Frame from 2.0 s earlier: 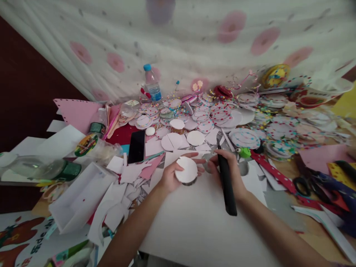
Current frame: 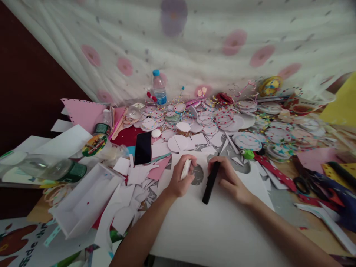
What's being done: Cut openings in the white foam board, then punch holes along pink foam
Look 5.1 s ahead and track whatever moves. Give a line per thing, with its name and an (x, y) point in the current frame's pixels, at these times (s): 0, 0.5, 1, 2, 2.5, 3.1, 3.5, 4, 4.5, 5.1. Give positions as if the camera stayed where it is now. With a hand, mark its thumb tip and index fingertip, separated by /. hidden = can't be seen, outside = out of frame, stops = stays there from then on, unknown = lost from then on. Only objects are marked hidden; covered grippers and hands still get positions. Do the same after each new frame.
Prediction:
white foam disc: (186, 169) (190, 168) (199, 169) (199, 173) (198, 173) (195, 167) (192, 166) (196, 169) stops
black utility knife: (211, 181) (218, 166) (224, 170) (222, 172) (220, 174) (234, 162) (217, 165) (211, 174) (212, 171) (211, 175)
left hand: (192, 179)/(194, 162) (196, 180)/(200, 160) (202, 174)/(201, 161) (201, 179)/(202, 165) (200, 179)/(201, 164) (205, 174)/(207, 162) (199, 174)/(202, 158) (202, 178)/(204, 164) stops
right hand: (218, 178)/(212, 163) (210, 163)/(219, 151) (209, 169)/(214, 151) (208, 170)/(209, 154) (206, 172)/(207, 156) (226, 153)/(226, 144) (212, 170)/(209, 157) (207, 179)/(205, 171) stops

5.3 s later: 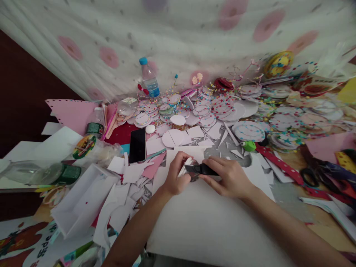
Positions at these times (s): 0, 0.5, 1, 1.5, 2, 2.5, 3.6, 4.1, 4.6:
white foam disc: (186, 165) (188, 166) (187, 166) (189, 171) (194, 176) (190, 174) (180, 165) (205, 139) (206, 139)
black utility knife: (206, 170) (204, 171) (205, 171) (219, 160) (215, 167) (232, 146) (231, 151) (243, 189) (245, 192)
left hand: (193, 174)/(193, 163) (192, 174)/(192, 162) (194, 174)/(193, 163) (195, 179)/(197, 168) (198, 185)/(202, 176) (193, 176)/(203, 170) (184, 164)/(191, 156) (227, 151)/(220, 132) (172, 159)/(175, 170)
right hand: (200, 177)/(201, 168) (199, 178)/(200, 170) (200, 178)/(201, 169) (209, 165)/(211, 160) (203, 169)/(207, 170) (218, 148)/(220, 145) (225, 155)/(225, 148) (245, 195)/(242, 186) (247, 196)/(244, 188)

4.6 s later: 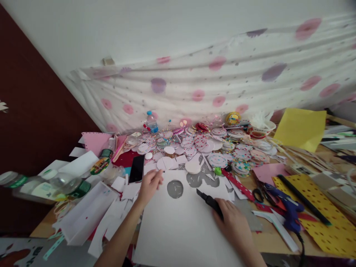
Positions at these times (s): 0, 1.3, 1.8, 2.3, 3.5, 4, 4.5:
black utility knife: (214, 205) (208, 201) (221, 200) (234, 199) (233, 203) stops
shallow white box with beads: (87, 213) (87, 213) (87, 213) (88, 203) (188, 187) (177, 198) (172, 194)
white foam disc: hidden hidden hidden hidden (186, 187) (179, 195) (176, 199)
right hand: (215, 208)/(214, 202) (209, 205)/(207, 198) unknown

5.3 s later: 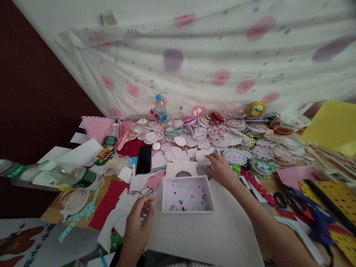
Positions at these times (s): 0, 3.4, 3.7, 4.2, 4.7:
white foam board with round openings: (197, 222) (50, 185) (53, 184) stops
shallow white box with beads: (187, 194) (203, 189) (196, 197) stops
left hand: (153, 204)/(153, 200) (78, 213)/(69, 223) (78, 230)/(62, 234) (133, 185)/(133, 182) (130, 178)/(131, 173)
right hand: (209, 164)/(205, 158) (222, 199)/(221, 199) (217, 200)/(216, 191) (234, 209)/(232, 197) (226, 211)/(223, 204)

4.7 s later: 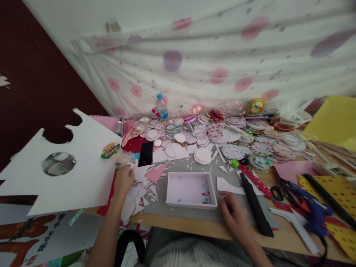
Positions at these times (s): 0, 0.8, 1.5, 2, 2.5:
left hand: (132, 171)/(133, 167) (127, 210)/(123, 197) outside (198, 258)/(203, 251) (146, 213)/(153, 207)
right hand: (221, 202)/(219, 196) (224, 205)/(219, 201) (292, 203)/(285, 198) (233, 163)/(235, 162) (224, 169)/(227, 160)

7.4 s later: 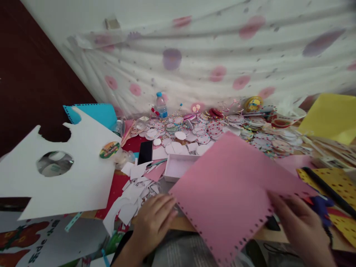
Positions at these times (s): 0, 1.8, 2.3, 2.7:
pink foam sheet with punched edges: (236, 193) (199, 120) (123, 118) (123, 118)
right hand: (260, 195)/(259, 194) (230, 129)/(229, 137) (153, 167)/(154, 163) (154, 166)/(151, 171)

